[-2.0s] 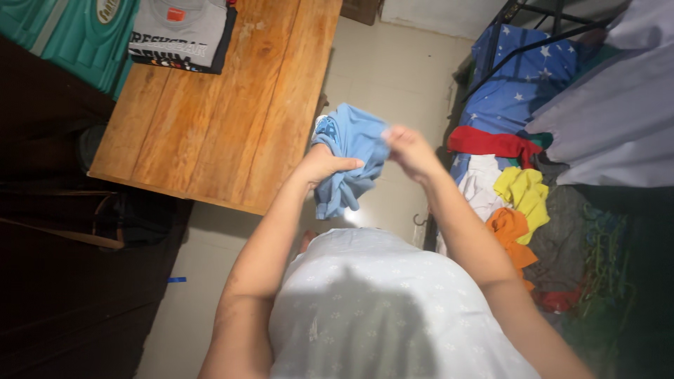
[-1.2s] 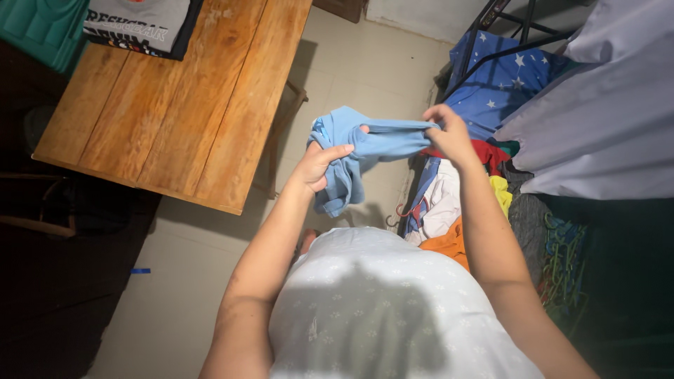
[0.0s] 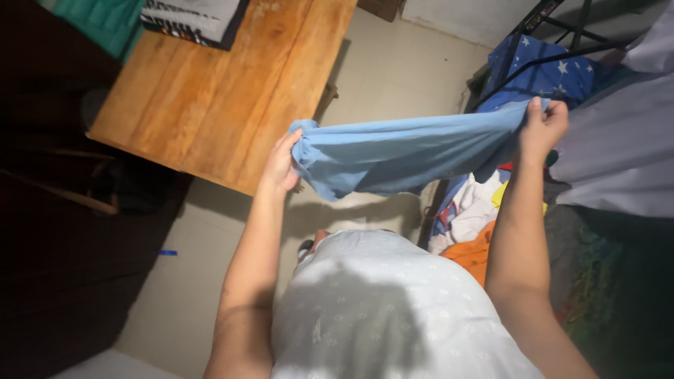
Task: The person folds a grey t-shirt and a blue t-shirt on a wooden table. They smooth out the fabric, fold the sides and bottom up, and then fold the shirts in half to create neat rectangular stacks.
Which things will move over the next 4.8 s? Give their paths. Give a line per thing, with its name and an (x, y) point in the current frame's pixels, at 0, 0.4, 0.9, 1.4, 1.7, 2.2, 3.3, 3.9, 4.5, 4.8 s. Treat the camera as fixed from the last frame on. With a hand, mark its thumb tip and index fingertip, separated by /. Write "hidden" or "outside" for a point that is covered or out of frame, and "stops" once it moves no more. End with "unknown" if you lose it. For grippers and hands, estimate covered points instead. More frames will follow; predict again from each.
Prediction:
light blue t-shirt with mountain print: (405, 153) (340, 159) (334, 187) (419, 208) (439, 247) (475, 253) (445, 209) (437, 229) (443, 222) (444, 217)
left hand: (300, 130)/(313, 128) (344, 140)/(352, 140) (352, 168)/(353, 147) (361, 171)/(364, 170) (450, 223)/(455, 201) (437, 251)/(441, 239) (328, 199)/(331, 190) (338, 212)/(346, 207) (344, 208)/(335, 199) (332, 190)/(332, 183)
right hand: (531, 98)/(538, 102) (350, 161)/(361, 140) (375, 158)/(377, 156) (466, 175)/(477, 170) (487, 204)/(488, 199) (558, 222)/(567, 223) (598, 207)/(594, 194) (583, 209)/(571, 201) (581, 204)/(583, 199) (588, 209)/(596, 209)

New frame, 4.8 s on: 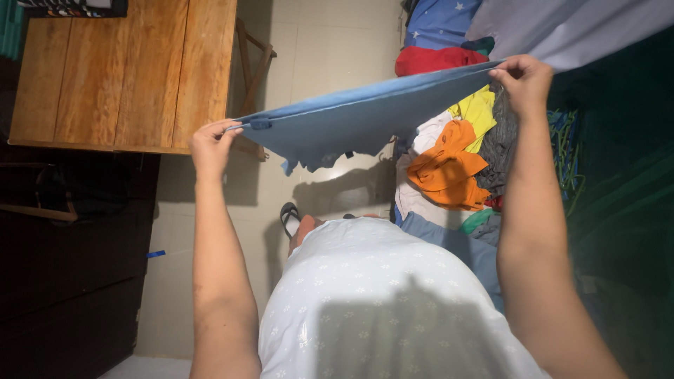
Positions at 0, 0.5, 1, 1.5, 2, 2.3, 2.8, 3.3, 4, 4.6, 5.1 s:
light blue t-shirt with mountain print: (358, 122) (361, 117) (338, 165) (233, 132) (105, 141) (38, 159) outside (77, 70) (104, 87) (121, 102) (117, 100)
left hand: (239, 129)/(236, 122) (231, 117)/(225, 109) (329, 120)/(327, 117) (230, 209)/(224, 196) (12, 236)/(20, 226) outside outside outside (14, 192)/(21, 185) (112, 187)/(121, 176) (107, 188)/(117, 176)
right hand: (491, 70)/(498, 67) (500, 61)/(507, 50) (333, 151)/(329, 131) (206, 73)/(196, 55) (127, 31)/(126, 28) (99, 48)/(100, 46) outside (222, 118)/(212, 106) (252, 155)/(248, 146) (182, 156)/(184, 152) (261, 150)/(267, 151)

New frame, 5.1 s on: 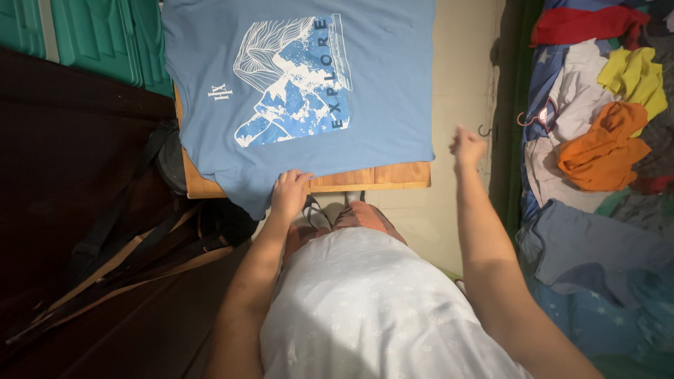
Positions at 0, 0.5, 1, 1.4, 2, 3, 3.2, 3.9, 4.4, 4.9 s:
light blue t-shirt with mountain print: (303, 86) (312, 81) (311, 70) (319, 82) (298, 86) (301, 80) (297, 76) (308, 77) (316, 73) (313, 72)
left hand: (301, 188)/(312, 175) (263, 190)/(250, 185) (276, 199)/(275, 195) (268, 193)/(260, 191) (272, 203)/(275, 199) (276, 212)/(271, 208) (281, 212)/(275, 210) (232, 162)/(229, 164) (234, 168)/(238, 170) (224, 165)/(222, 164)
right hand: (450, 129)/(454, 129) (407, 145)/(408, 145) (393, 134)/(407, 129) (316, 190)/(310, 185) (281, 210)/(271, 198) (298, 185)/(293, 171) (288, 196)/(275, 177) (273, 189)/(263, 174) (284, 190)/(276, 185) (303, 166)/(316, 167)

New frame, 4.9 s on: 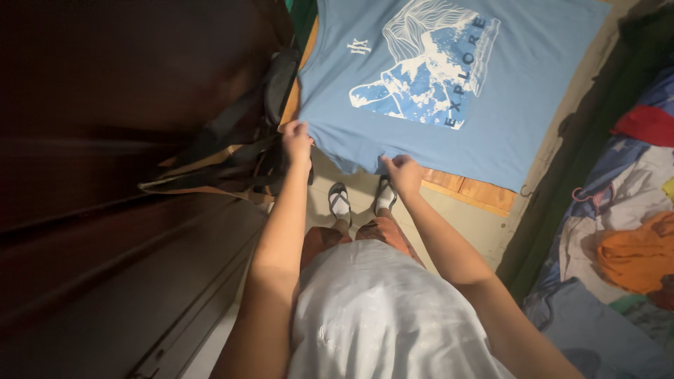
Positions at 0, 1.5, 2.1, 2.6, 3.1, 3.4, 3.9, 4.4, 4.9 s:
light blue t-shirt with mountain print: (440, 76) (441, 73) (460, 67) (448, 74) (441, 71) (450, 79) (453, 77) (465, 79) (458, 73)
left hand: (305, 125)/(301, 122) (335, 178)/(330, 183) (347, 62)/(350, 73) (422, 134)/(435, 112) (446, 142)/(462, 140) (458, 155)/(483, 155) (456, 159)/(478, 151) (338, 117)/(324, 102) (318, 106)/(326, 102)
right hand: (385, 159)/(394, 164) (506, 184)/(509, 177) (561, 147)/(570, 146) (540, 159)/(544, 159) (530, 169)/(539, 171) (540, 175)/(539, 174) (539, 161)/(546, 156) (460, 109)/(462, 105) (379, 71)/(390, 53)

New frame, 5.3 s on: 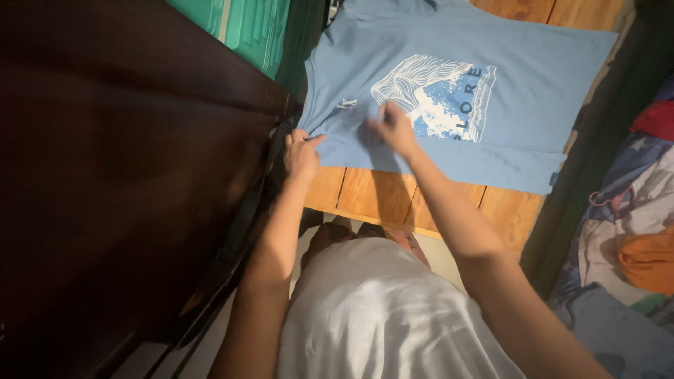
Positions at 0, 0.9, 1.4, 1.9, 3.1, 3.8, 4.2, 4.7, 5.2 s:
light blue t-shirt with mountain print: (442, 102) (435, 104) (431, 98) (430, 98) (429, 117) (419, 149) (416, 144) (431, 143) (430, 139)
left hand: (316, 150)/(324, 138) (356, 155)/(351, 136) (343, 146)/(340, 121) (337, 143)/(333, 115) (347, 174)/(353, 173) (353, 186)/(355, 182) (336, 114)/(336, 97) (356, 81)/(344, 76) (358, 77)/(356, 55)
right hand: (369, 123)/(378, 118) (389, 134)/(390, 137) (390, 145)/(388, 134) (384, 147)/(386, 129) (528, 206)/(526, 202) (504, 198)/(507, 190) (460, 134)/(458, 124) (416, 116)/(427, 91) (452, 112)/(460, 91)

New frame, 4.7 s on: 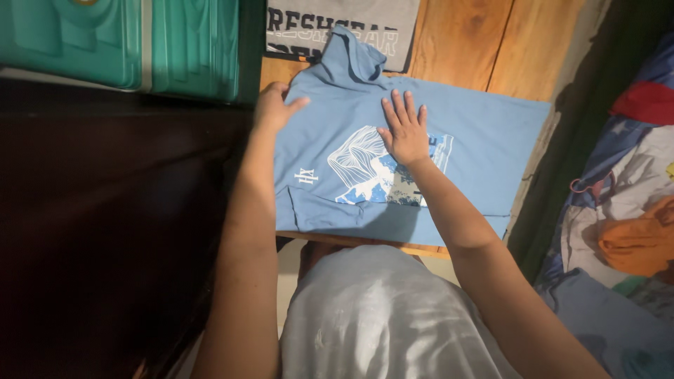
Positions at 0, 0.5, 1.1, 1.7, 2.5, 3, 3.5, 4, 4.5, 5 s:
light blue t-shirt with mountain print: (398, 158) (397, 157) (388, 152) (381, 161) (378, 194) (363, 191) (367, 190) (371, 197) (381, 191) (377, 182)
left hand: (303, 98)/(288, 93) (304, 95)/(296, 72) (325, 66)/(315, 28) (313, 69)/(305, 53) (299, 218)/(303, 207) (244, 144)/(244, 142) (252, 131)/(248, 134) (249, 134)/(240, 134) (269, 138)/(248, 118) (450, 175)/(460, 143)
right hand: (378, 130)/(385, 101) (417, 120)/(422, 97) (519, 103)/(524, 89) (510, 118)/(515, 114) (509, 168)/(507, 165) (409, 174)/(408, 167) (386, 176)/(384, 170) (390, 189)/(392, 179) (513, 162)/(534, 160) (528, 143)/(518, 142)

